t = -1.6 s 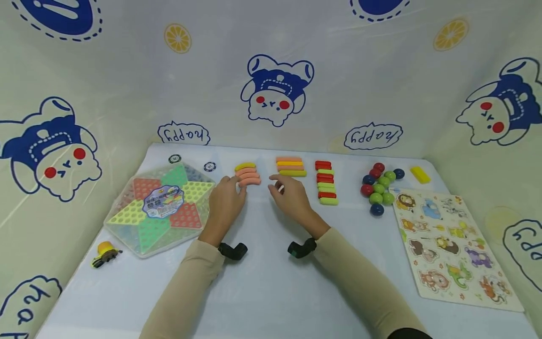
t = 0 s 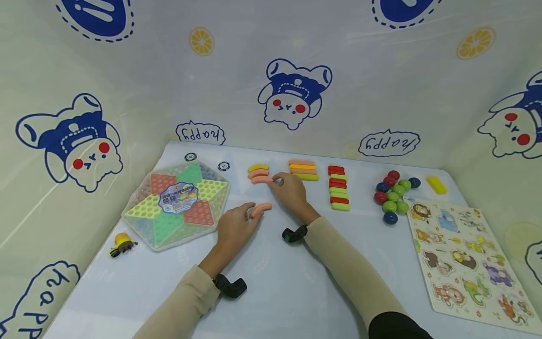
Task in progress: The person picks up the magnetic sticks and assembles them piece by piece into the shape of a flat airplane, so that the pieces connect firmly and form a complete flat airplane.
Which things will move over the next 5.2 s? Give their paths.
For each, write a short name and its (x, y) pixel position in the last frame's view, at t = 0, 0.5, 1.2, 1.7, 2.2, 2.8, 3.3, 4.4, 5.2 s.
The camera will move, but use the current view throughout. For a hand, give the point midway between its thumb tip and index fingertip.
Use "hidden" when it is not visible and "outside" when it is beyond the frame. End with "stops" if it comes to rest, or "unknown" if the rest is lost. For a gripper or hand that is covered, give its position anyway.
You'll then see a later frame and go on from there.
pink curved magnetic stick: (262, 207) (264, 207) (278, 214) (279, 232) (276, 239) stops
pink curved magnetic stick: (262, 178) (291, 204) (299, 215) (296, 218) (279, 215) stops
long yellow magnetic stick: (306, 176) (306, 176) (306, 176) (306, 176) (306, 176) (306, 176) (306, 176) (304, 183) (305, 217)
left hand: (257, 210) (264, 208) (277, 215) (279, 220) (281, 214) stops
right hand: (269, 182) (298, 209) (306, 226) (304, 225) (287, 214) (288, 212) (296, 190) (303, 184) (305, 217)

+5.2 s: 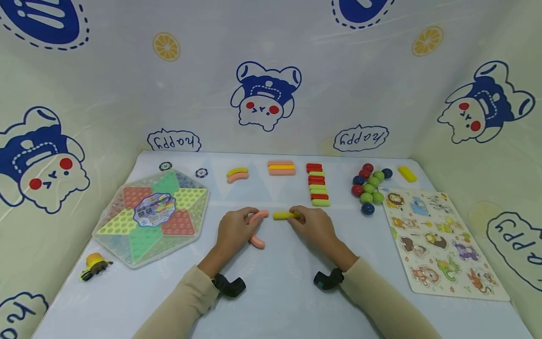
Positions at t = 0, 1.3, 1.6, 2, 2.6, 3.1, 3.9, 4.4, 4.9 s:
long yellow magnetic stick: (286, 216) (284, 178) stops
short light green magnetic stick: (320, 202) (320, 202) (320, 202) (320, 202) (322, 203) (319, 204) (280, 214) (282, 210) (289, 210)
right hand: (287, 217) (285, 177) (300, 183) (327, 204) (326, 207) (322, 209) (285, 217) (287, 214) (291, 212)

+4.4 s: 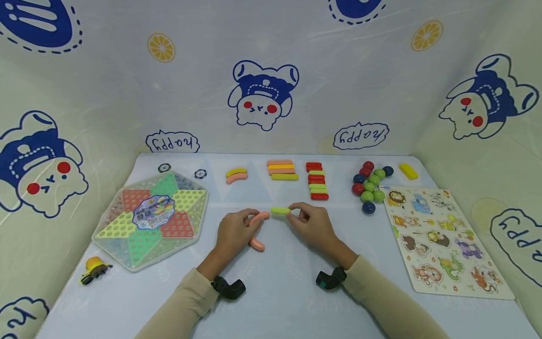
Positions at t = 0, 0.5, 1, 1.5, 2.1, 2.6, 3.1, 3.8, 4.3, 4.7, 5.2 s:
short light green magnetic stick: (280, 211) (287, 211) (297, 210) (281, 215) (278, 216) (275, 212) stops
short red magnetic stick: (319, 197) (319, 197) (319, 197) (319, 197) (319, 197) (319, 197) (319, 197) (319, 197) (318, 200) (305, 209) (277, 239)
left hand: (260, 218) (259, 218) (259, 218) (259, 218) (259, 217) (256, 215) (261, 242) stops
right hand: (286, 214) (290, 213) (294, 212) (272, 217) (276, 216) (292, 216) (326, 198) (323, 200) (322, 202) (309, 214) (281, 242)

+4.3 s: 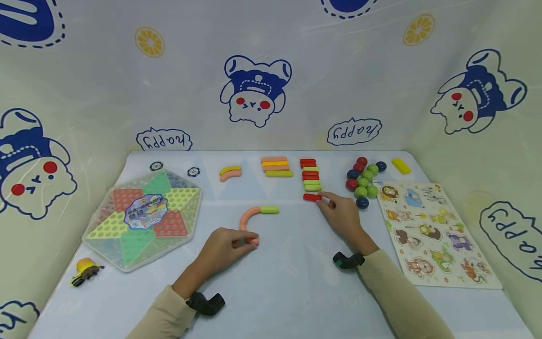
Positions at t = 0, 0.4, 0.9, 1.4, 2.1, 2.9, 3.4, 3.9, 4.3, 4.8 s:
short red magnetic stick: (313, 197) (299, 206) (272, 236) (270, 239) (281, 231) (269, 240) stops
left hand: (255, 243) (255, 243) (255, 241) (255, 241) (256, 243) (256, 242) (256, 242) (260, 225) (262, 207) (261, 210)
right hand: (316, 199) (304, 211) (276, 239) (274, 243) (274, 238) (262, 242) (277, 244) (282, 239) (335, 207) (362, 199)

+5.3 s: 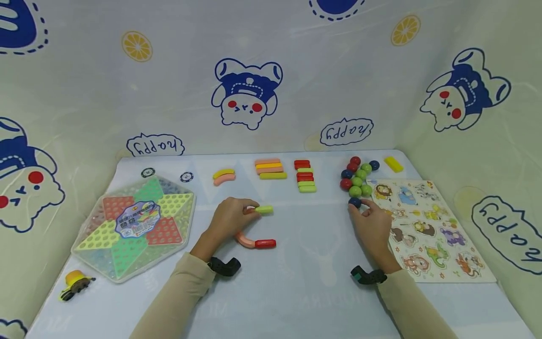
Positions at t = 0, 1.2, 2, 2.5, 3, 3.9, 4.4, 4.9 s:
dark blue magnetic ball: (355, 202) (280, 209) stops
short light green magnetic stick: (307, 189) (307, 189) (307, 189) (307, 189) (307, 189) (307, 189) (304, 195) (288, 194)
right hand: (354, 202) (278, 211) (281, 209) (312, 190) (306, 190) (307, 192) (301, 196) (285, 196)

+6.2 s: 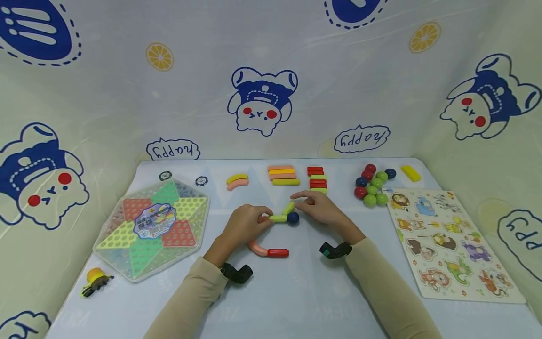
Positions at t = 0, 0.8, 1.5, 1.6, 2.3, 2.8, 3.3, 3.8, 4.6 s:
short light green magnetic stick: (289, 208) (302, 207) (304, 209) (304, 209) (290, 204) stops
left hand: (271, 220) (270, 220) (271, 220) (271, 220) (272, 220) (286, 218) (293, 219) stops
right hand: (291, 203) (302, 207) (309, 204) (305, 205) (287, 199) (291, 200) (293, 200) (294, 198) (373, 196)

